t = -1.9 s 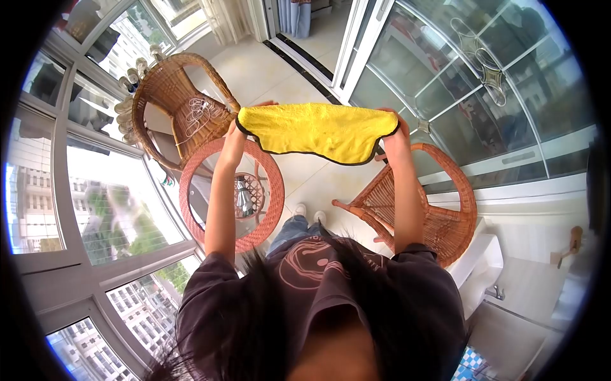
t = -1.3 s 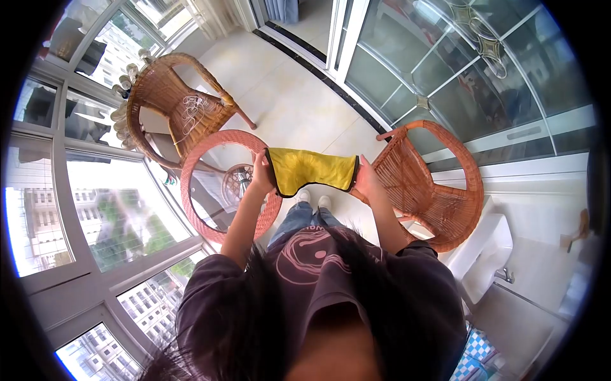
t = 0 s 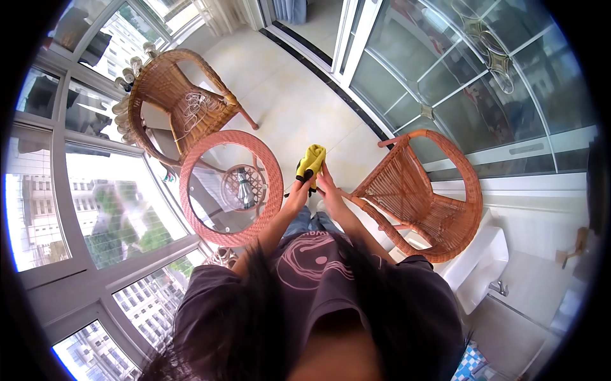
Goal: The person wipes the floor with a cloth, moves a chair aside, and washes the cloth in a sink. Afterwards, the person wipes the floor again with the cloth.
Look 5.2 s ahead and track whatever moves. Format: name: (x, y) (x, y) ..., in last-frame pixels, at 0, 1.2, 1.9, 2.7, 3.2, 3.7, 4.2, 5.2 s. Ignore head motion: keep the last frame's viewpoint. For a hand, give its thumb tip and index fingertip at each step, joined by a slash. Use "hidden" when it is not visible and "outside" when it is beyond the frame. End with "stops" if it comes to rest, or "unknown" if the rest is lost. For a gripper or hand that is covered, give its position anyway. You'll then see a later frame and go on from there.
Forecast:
yellow and black cloth: (311, 161) (345, 185) (334, 189) (353, 200) (357, 197) (348, 196) (346, 191) (330, 175)
left hand: (311, 178)/(313, 173) (327, 208)/(339, 185) (328, 198)/(317, 190) (345, 208)/(345, 201) (349, 196)/(349, 193) (340, 204)/(341, 194) (326, 195)/(327, 184) (315, 164)/(336, 159)
right hand: (319, 173)/(319, 163) (351, 180)/(345, 177) (341, 189)/(342, 185) (364, 195)/(363, 190) (366, 193)/(364, 183) (355, 198)/(353, 197) (355, 191)/(353, 191) (336, 174)/(332, 161)

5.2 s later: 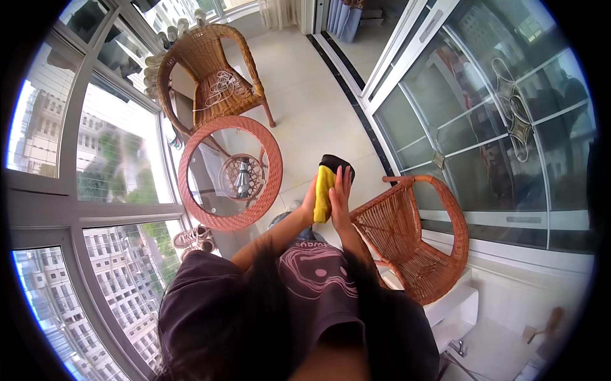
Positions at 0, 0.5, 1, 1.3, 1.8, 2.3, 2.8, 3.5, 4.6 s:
yellow and black cloth: (328, 186) (341, 187) (349, 162) (359, 134) (367, 88) (339, 29) (349, 13) (357, 3) (268, 26)
left hand: (318, 171)/(339, 174) (335, 172)/(345, 173) (265, 135)/(272, 135) (279, 110)/(285, 111) (295, 69)/(299, 70) (292, 17)/(298, 20) outside (348, 1)/(350, 4) (335, 17)/(333, 20)
right hand: (334, 185)/(335, 172) (331, 174)/(335, 167) (339, 158)/(343, 153) (350, 130)/(353, 127) (359, 85)/(362, 84) (333, 27)/(337, 28) (344, 11)/(346, 11) (358, 2)/(363, 4) (276, 26)/(272, 28)

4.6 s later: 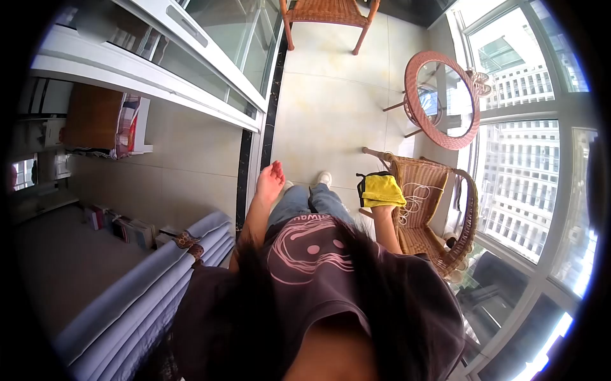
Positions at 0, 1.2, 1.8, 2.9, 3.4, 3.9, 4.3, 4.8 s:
yellow and black cloth: (381, 190) (324, 93) (299, 75) (290, 76) (297, 64) (343, 76) (294, 64) (332, 59)
left hand: (271, 165)/(277, 162) (284, 89)/(286, 84) (299, 72)/(297, 69) (291, 82)/(287, 76) (296, 66)/(295, 61) (312, 79)/(311, 71) (307, 74)/(304, 68) (308, 73)/(306, 67)
right hand: (369, 186)/(374, 186) (333, 85)/(326, 87) (301, 66)/(298, 70) (291, 83)/(283, 78) (295, 67)/(292, 61) (342, 79)/(345, 76) (294, 67)/(288, 60) (330, 63)/(330, 55)

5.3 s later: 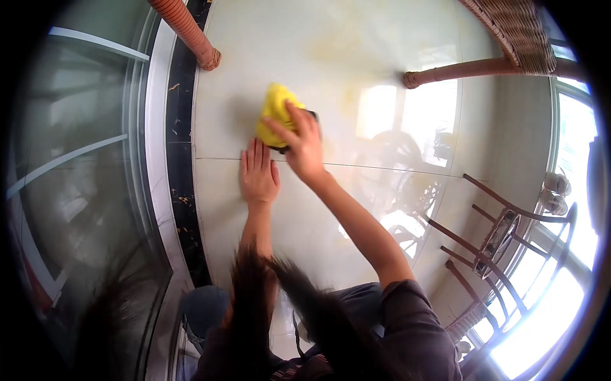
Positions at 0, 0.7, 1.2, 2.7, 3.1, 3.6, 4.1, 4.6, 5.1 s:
yellow and black cloth: (284, 117) (382, 47) (340, 194) (294, 71) (265, 87) (229, 127) (404, 192) (328, 111) (423, 158)
left hand: (272, 162)/(264, 139) (271, 161)/(264, 137) (271, 162)/(264, 137) (269, 163)/(261, 140) (270, 163)/(262, 140) (272, 165)/(268, 146) (271, 162)/(272, 140) stops
right hand: (294, 140)/(272, 118) (378, 41)/(383, 43) (346, 209)/(322, 200) (275, 77)/(281, 49) (261, 107)/(241, 85) (239, 146)/(213, 137) (400, 207)/(405, 187) (325, 135)/(314, 109) (413, 172)/(425, 155)

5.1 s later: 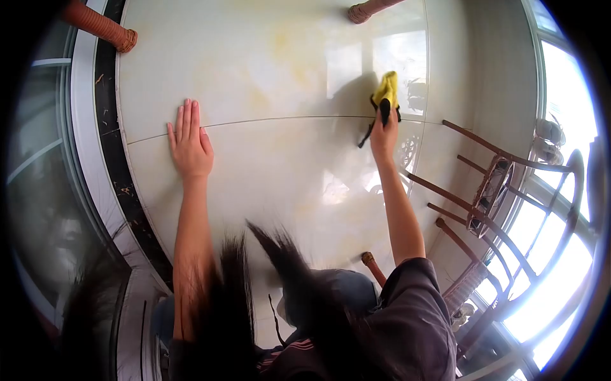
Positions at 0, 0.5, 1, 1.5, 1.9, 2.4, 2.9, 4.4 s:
yellow and black cloth: (386, 98) (378, 133) (381, 142) (382, 144) (370, 107) (441, 75) (436, 63) (375, 56)
left hand: (199, 129)/(196, 102) (201, 129)/(198, 103) (255, 114)/(256, 85) (335, 92)/(346, 71) (337, 89)/(348, 68) (335, 87)/(343, 65) (333, 89)/(341, 66) unknown
right hand: (376, 117)/(388, 94) (367, 159)/(372, 131) (369, 167)/(377, 139) (369, 169)/(379, 140) (353, 128)/(356, 95) (453, 81)/(454, 77) (424, 54)/(438, 52) (368, 73)/(369, 44)

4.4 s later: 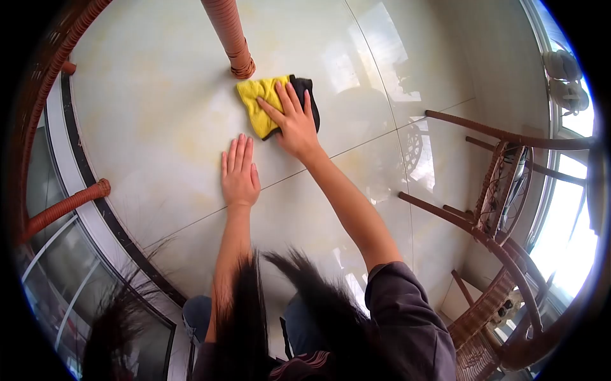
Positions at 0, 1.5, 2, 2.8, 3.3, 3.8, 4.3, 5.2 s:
yellow and black cloth: (278, 106) (348, 247) (340, 146) (266, 209) (241, 243) (211, 235) (186, 254) (196, 295)
right hand: (282, 126)/(260, 101) (359, 258)/(342, 245) (327, 164)/(332, 140) (253, 219)/(246, 204) (246, 250)/(234, 237) (213, 241)/(203, 224) (196, 259)/(180, 248) (211, 297)/(194, 294)

